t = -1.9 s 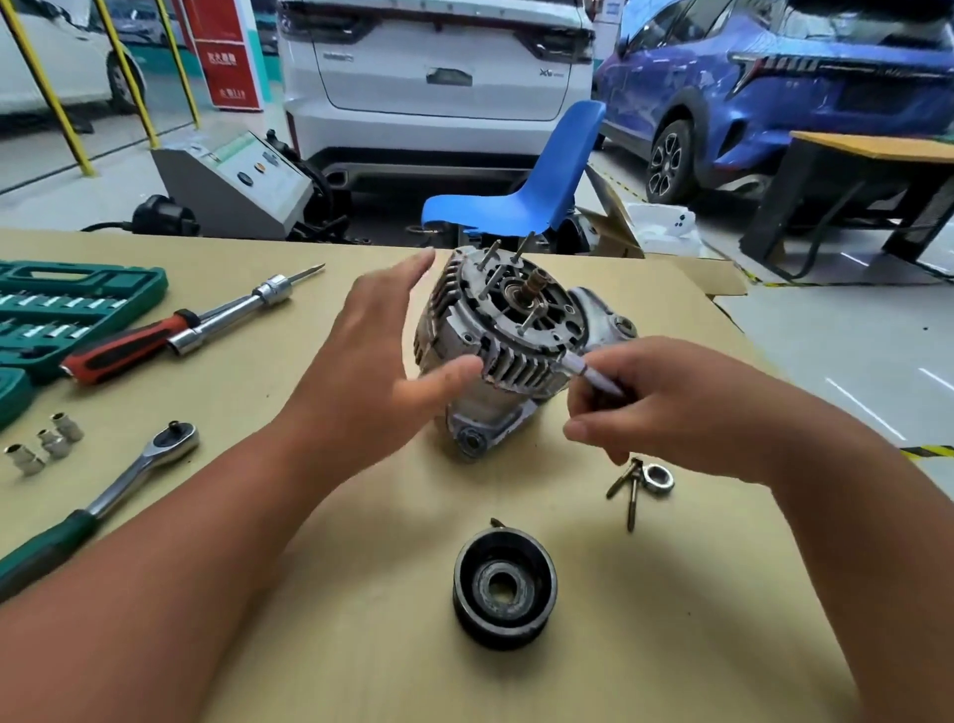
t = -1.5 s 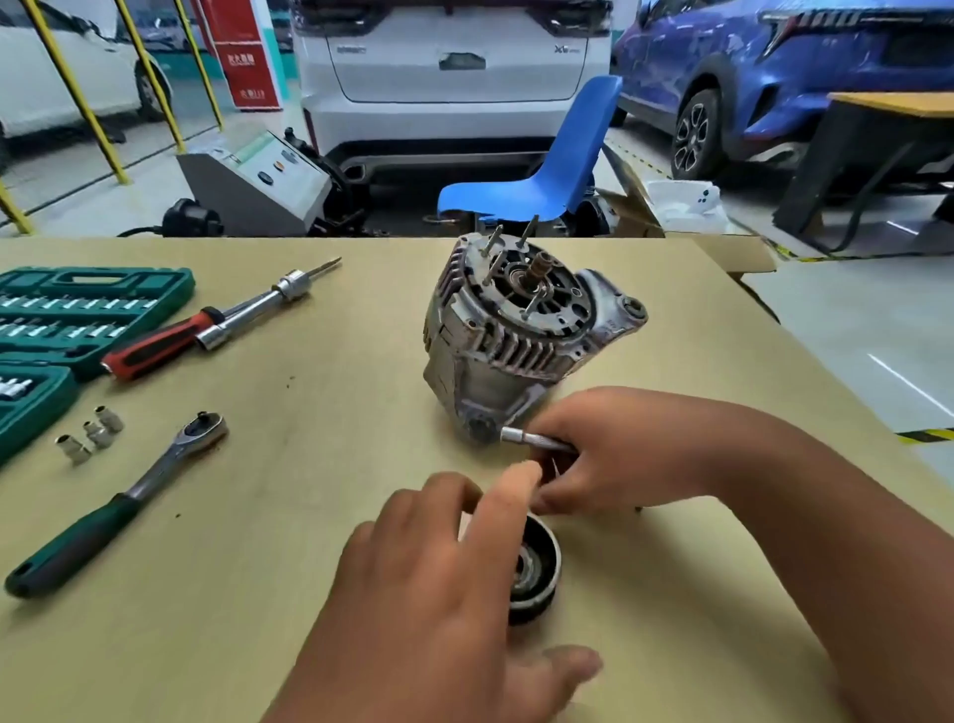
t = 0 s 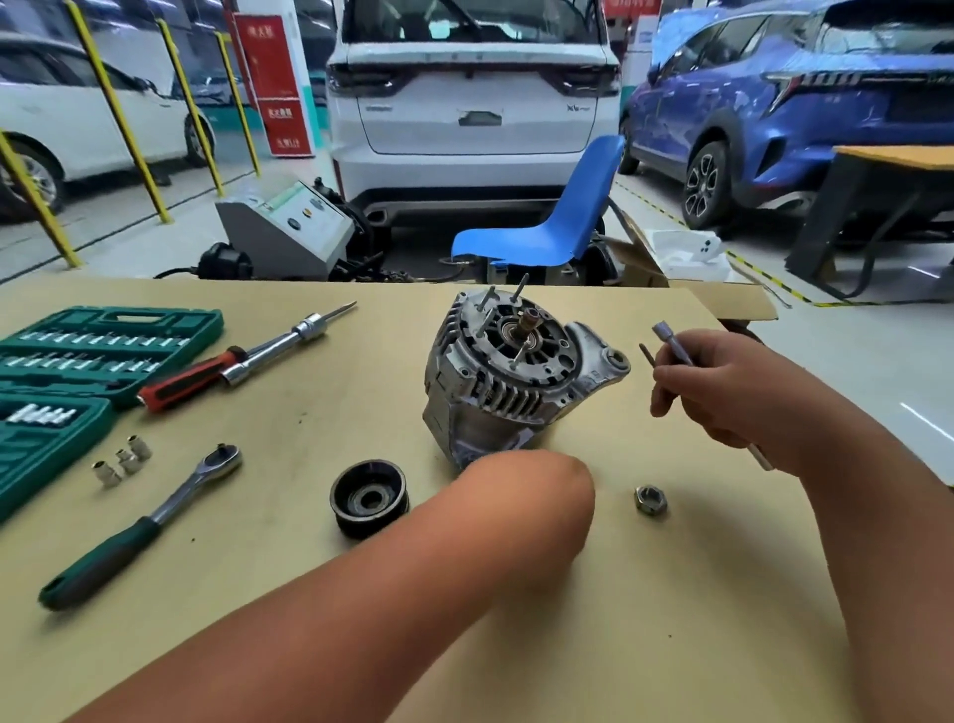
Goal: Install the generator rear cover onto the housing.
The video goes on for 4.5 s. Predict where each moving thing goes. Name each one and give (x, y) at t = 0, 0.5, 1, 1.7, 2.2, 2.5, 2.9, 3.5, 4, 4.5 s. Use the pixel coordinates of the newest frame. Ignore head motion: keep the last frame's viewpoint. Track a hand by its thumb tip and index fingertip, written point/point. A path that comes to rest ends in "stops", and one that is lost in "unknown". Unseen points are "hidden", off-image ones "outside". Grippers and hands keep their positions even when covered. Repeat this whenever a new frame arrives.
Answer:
silver alternator: (507, 373) (507, 373) (506, 373) (442, 359) (443, 368) (445, 369) (442, 369) (478, 375) (490, 378) (493, 379)
socket with extension bar: (713, 397) (582, 426) (650, 345) (680, 383) (517, 445) (522, 439) (626, 349) (643, 339) (590, 381) (613, 342)
long bolt: hidden hidden hidden (505, 421) (515, 438) (520, 448) (569, 387) (551, 356) (529, 414) (525, 416)
left hand: (548, 504)/(543, 506) (534, 463)/(572, 457) (469, 367)/(452, 401) (374, 323)/(387, 326) (367, 332)/(377, 335) (375, 318)/(372, 339) (384, 325)/(382, 351) (460, 360)/(418, 323) (473, 357)/(441, 327) (386, 378)/(395, 332)
right hand: (658, 374)/(658, 389) (548, 458)/(561, 451) (596, 333)/(597, 341) (640, 357)/(623, 329) (520, 451)/(516, 453) (543, 446)/(526, 438) (581, 373)/(567, 368) (576, 344)/(571, 332) (548, 404)/(539, 393) (570, 348)/(558, 340)

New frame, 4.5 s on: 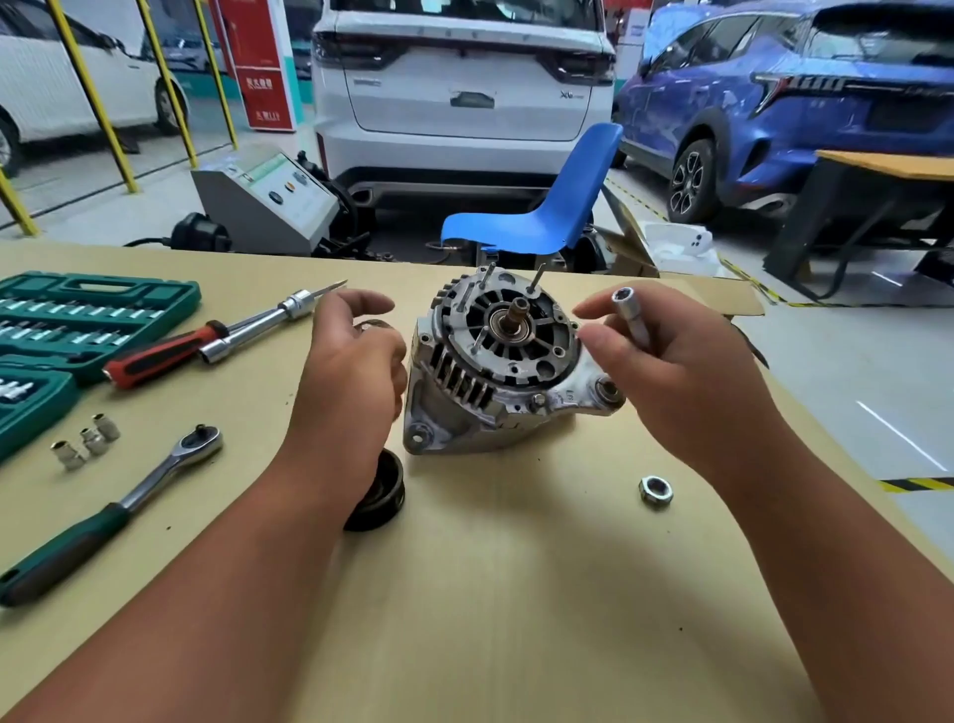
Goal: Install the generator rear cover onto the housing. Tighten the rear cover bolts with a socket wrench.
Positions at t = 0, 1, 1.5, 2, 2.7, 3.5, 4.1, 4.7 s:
socket with extension bar: (637, 325) (692, 310) (662, 313) (628, 318) (608, 350) (485, 295) (427, 331) (537, 196)
long bolt: hidden (612, 324) (590, 318) (577, 321) stops
long bolt: hidden (421, 341) (403, 334) (399, 327) (495, 344) (437, 322) hidden hidden
left hand: (388, 357)/(399, 307) (422, 372)/(447, 329) (419, 357)/(438, 337) (422, 337)/(441, 312) (385, 315)/(393, 310) (333, 308)/(354, 309) (388, 348)/(413, 282) (425, 316)/(436, 285)
right hand: (590, 330)/(578, 321) (641, 304)/(638, 306) (615, 304)/(614, 311) (601, 313)/(582, 299) (522, 346)/(529, 330) (462, 302)/(471, 312) (386, 336)/(382, 330) (506, 231)/(514, 240)

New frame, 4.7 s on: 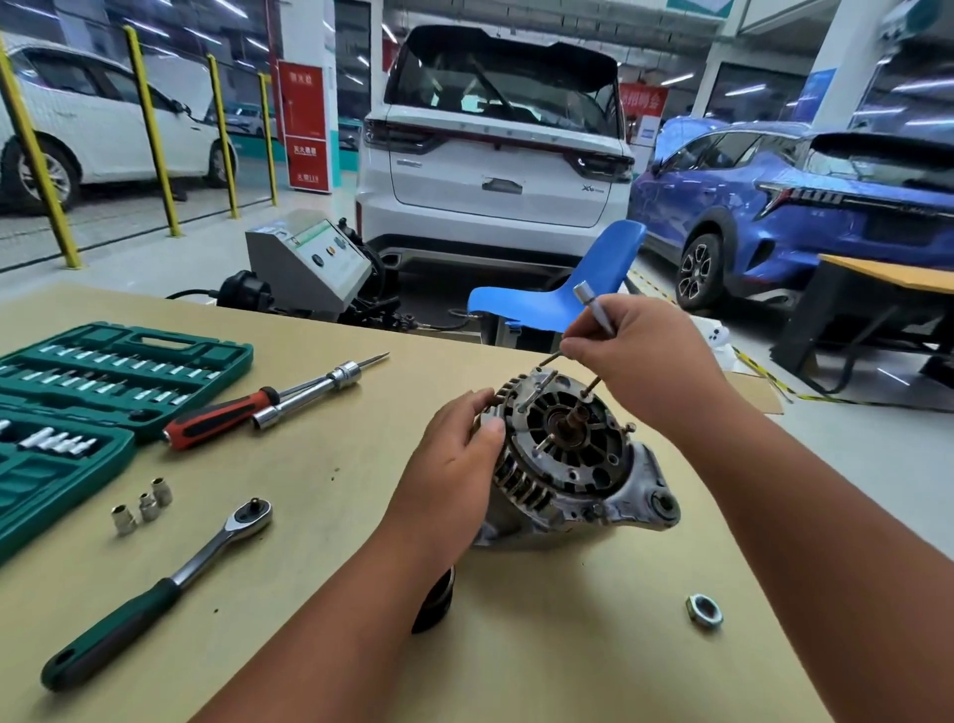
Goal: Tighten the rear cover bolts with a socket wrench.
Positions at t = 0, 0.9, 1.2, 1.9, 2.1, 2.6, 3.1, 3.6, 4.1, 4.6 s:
silver alternator: (559, 459) (562, 456) (561, 458) (546, 464) (540, 466) (546, 469) (540, 461) (537, 462) (541, 468) (544, 470)
socket with extension bar: (599, 313) (566, 325) (577, 294) (695, 364) (654, 363) (615, 337) (607, 391) (603, 396) (605, 397) (613, 393)
left hand: (487, 413)/(496, 382) (510, 439)/(515, 392) (526, 439)/(503, 386) (548, 462)/(511, 392) (549, 463)/(512, 393) (549, 461)/(513, 394) (548, 459)/(510, 389) (529, 450)/(508, 387) (536, 457)/(517, 392) (537, 457)/(514, 385)
right hand: (566, 339)/(574, 349) (544, 341)/(558, 359) (566, 295)/(582, 343) (614, 361)/(574, 370) (609, 360)/(569, 415) (653, 357)/(572, 309) (620, 376)/(593, 388) (605, 384)/(587, 390) (591, 391)/(573, 382) (594, 392)/(575, 393)

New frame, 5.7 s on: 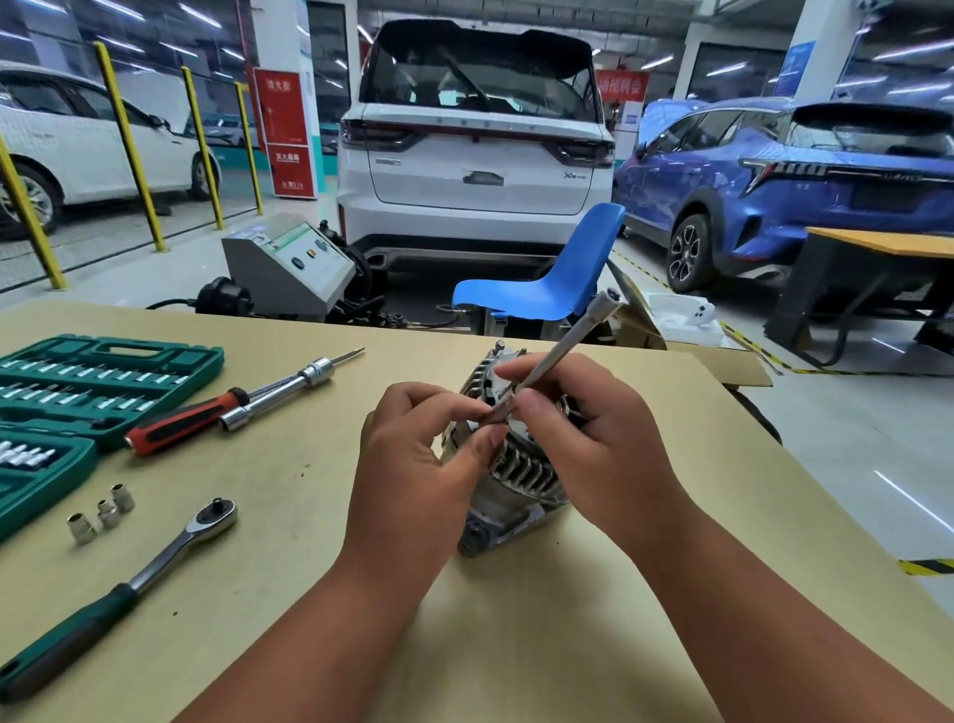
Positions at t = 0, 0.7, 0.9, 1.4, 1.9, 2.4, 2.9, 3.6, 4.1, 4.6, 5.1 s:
socket with extension bar: (556, 355) (562, 356) (563, 362) (554, 350) (558, 360) (559, 361) (550, 354) (567, 373) (537, 347) (555, 357) (546, 356)
right hand: (524, 387)/(498, 367) (520, 383)/(500, 369) (513, 385)/(505, 359) (517, 392)/(502, 363) (521, 397)/(503, 373) (507, 395)/(503, 373) (503, 395)/(510, 384) (518, 394)/(503, 371) (519, 390)/(510, 381) (502, 393)/(504, 384) (504, 394)/(502, 385)

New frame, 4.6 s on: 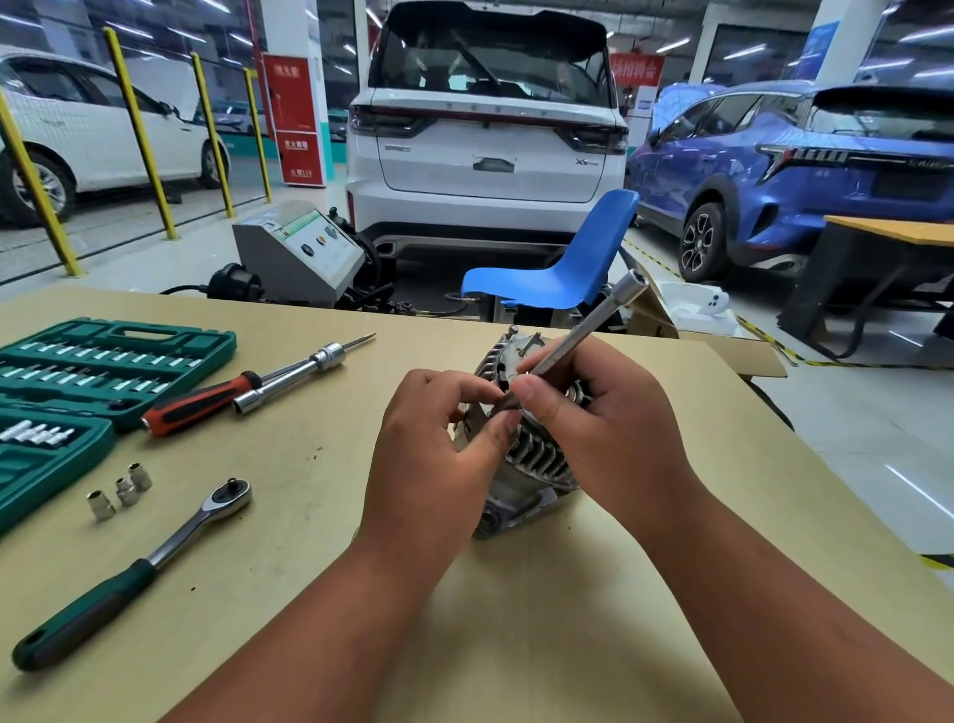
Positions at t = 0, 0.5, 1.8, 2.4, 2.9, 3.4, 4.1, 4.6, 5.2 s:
right hand: (518, 375)/(520, 366) (520, 376)/(518, 367) (528, 378)/(517, 362) (528, 376)/(520, 363) (534, 367)/(529, 357) (541, 365)/(527, 350) (557, 364)/(535, 348) (547, 360)/(531, 343) (557, 360)/(531, 343)

